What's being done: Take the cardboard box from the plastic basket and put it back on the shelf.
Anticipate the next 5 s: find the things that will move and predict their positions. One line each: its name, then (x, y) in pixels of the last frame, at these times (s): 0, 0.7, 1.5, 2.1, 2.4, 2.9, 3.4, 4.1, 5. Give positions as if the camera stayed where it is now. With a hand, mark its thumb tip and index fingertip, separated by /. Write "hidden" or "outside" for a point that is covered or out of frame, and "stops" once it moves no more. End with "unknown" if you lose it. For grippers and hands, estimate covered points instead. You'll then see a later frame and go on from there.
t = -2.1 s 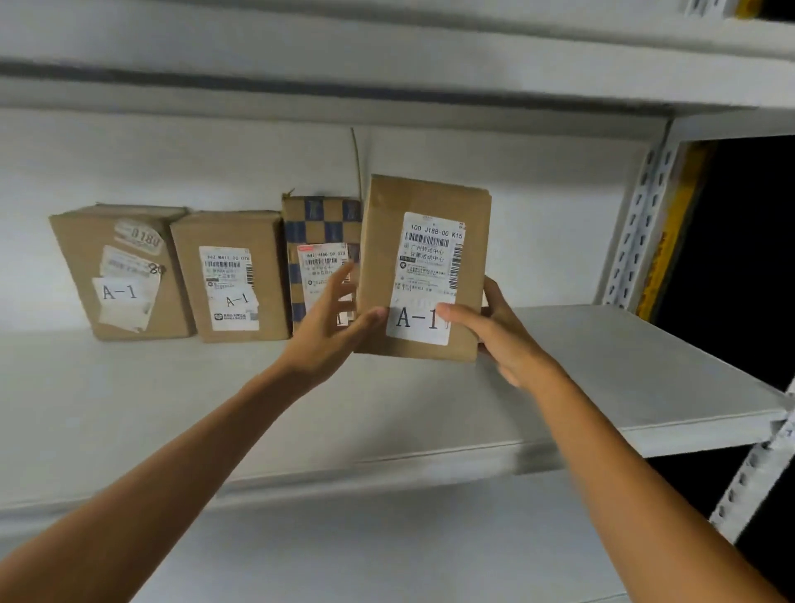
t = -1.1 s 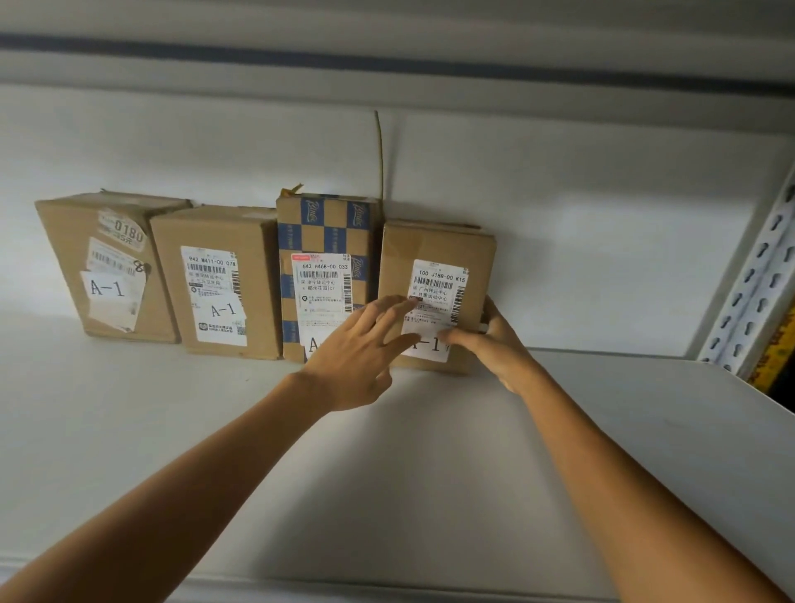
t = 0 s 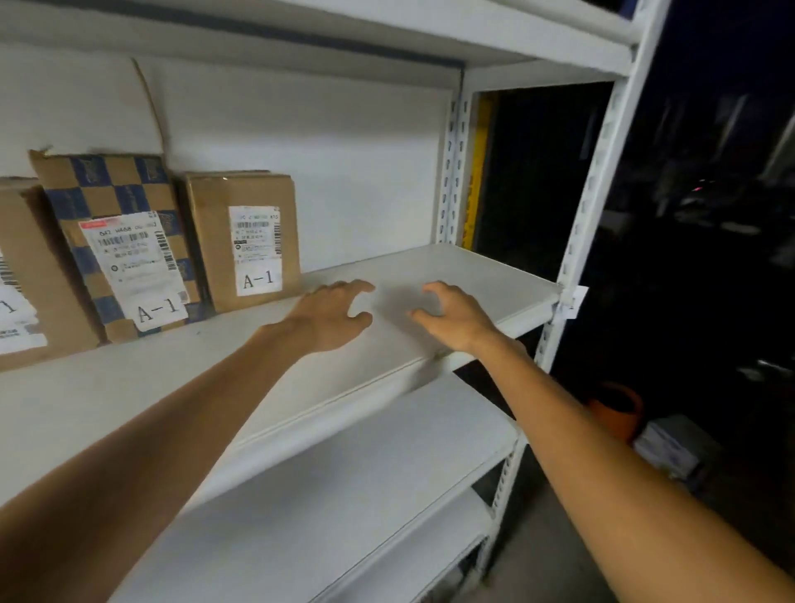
left hand: (369, 312)/(373, 284) outside unknown
right hand: (409, 308)/(422, 286) outside unknown

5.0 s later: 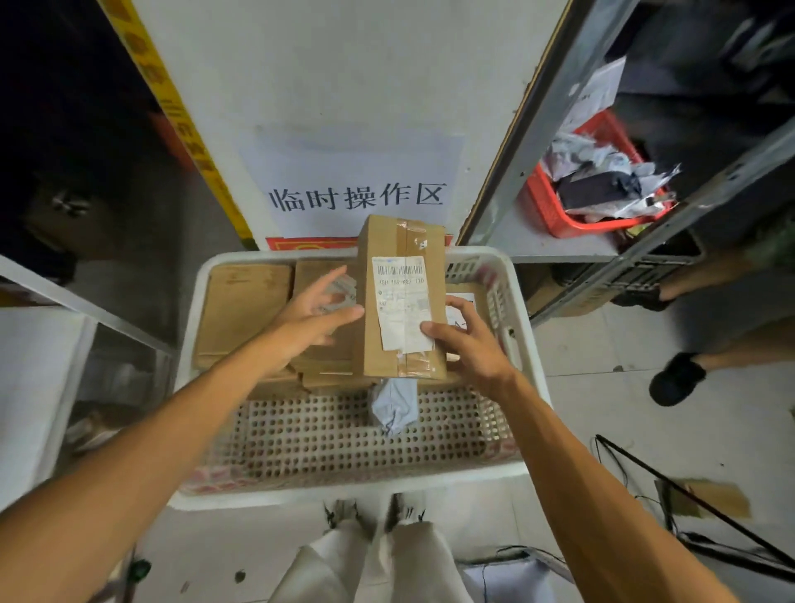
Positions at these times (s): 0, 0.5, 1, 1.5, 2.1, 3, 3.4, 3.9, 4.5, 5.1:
narrow taped cardboard box: (404, 298) (274, 285) outside outside hidden hidden hidden hidden hidden hidden
left hand: (367, 310)/(350, 264) (248, 351)/(201, 268) outside unknown
right hand: (423, 327)/(431, 307) (314, 322)/(318, 282) (5, 356)/(29, 301) outside unknown

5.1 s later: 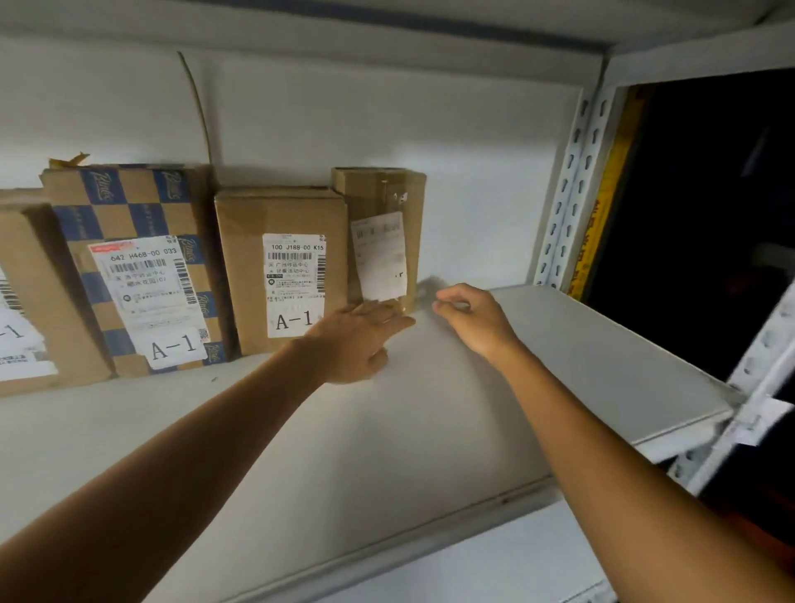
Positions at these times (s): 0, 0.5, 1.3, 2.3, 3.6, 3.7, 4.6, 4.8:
left hand: (390, 344)/(416, 310) (523, 432)/(545, 388) unknown
right hand: (435, 303)/(434, 298) (595, 458)/(629, 418) unknown

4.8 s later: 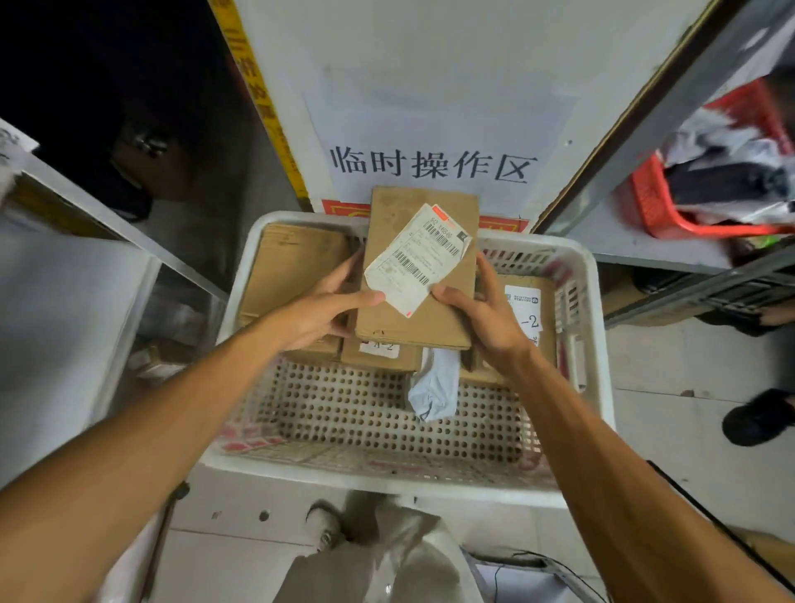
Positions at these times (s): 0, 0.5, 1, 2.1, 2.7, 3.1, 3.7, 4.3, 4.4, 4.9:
cardboard box with diagonal red-marked label: (417, 267) (276, 228) hidden hidden hidden hidden hidden hidden hidden hidden
left hand: (388, 303)/(374, 252) (219, 330)/(209, 210) unknown
right hand: (429, 296)/(458, 255) (299, 290)/(350, 215) unknown

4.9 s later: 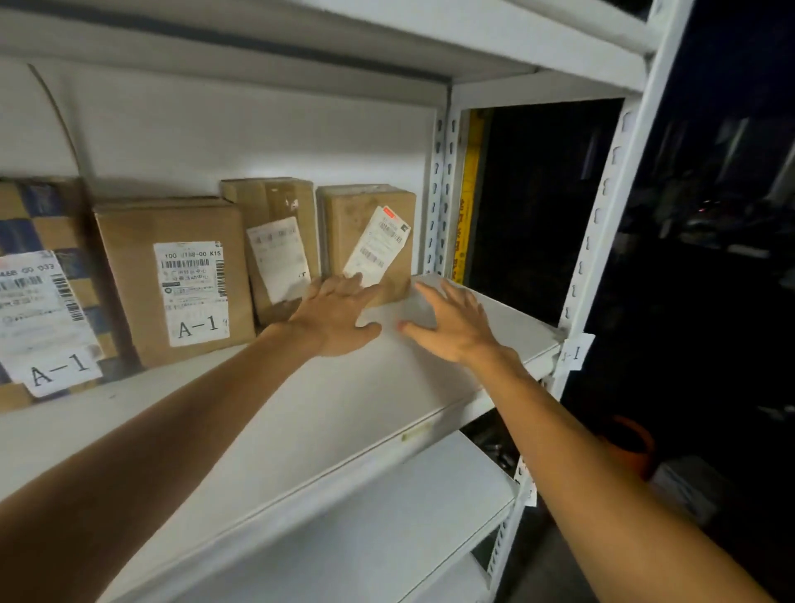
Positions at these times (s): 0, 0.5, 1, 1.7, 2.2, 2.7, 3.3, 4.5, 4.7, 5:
left hand: (378, 321)/(382, 280) (567, 508)/(590, 435) outside unknown
right hand: (396, 319)/(417, 279) (618, 507)/(666, 463) outside unknown

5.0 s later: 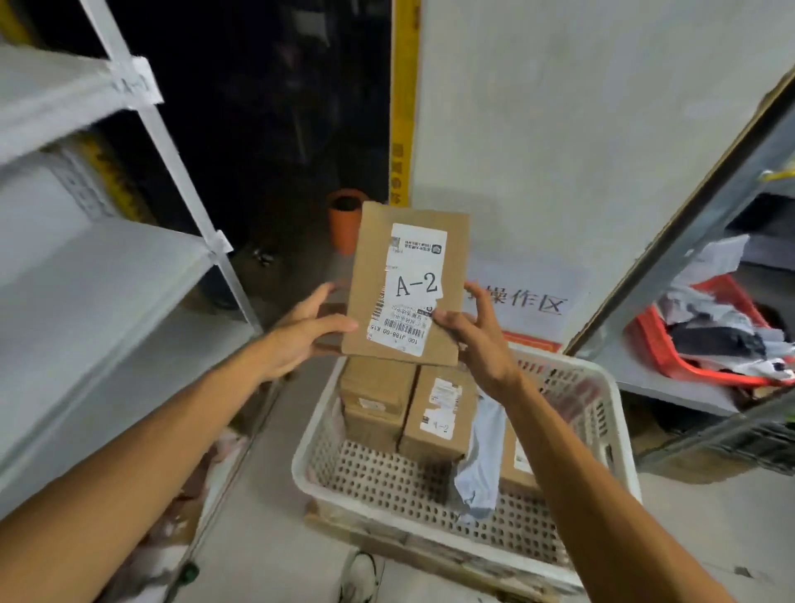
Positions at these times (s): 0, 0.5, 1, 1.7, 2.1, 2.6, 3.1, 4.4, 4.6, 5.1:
cardboard box with A-2 label: (407, 283) (76, 284) hidden hidden hidden hidden hidden hidden hidden hidden
left hand: (360, 334)/(360, 289) (3, 414)/outside unknown
right hand: (432, 319)/(450, 289) (160, 314)/(169, 260) unknown

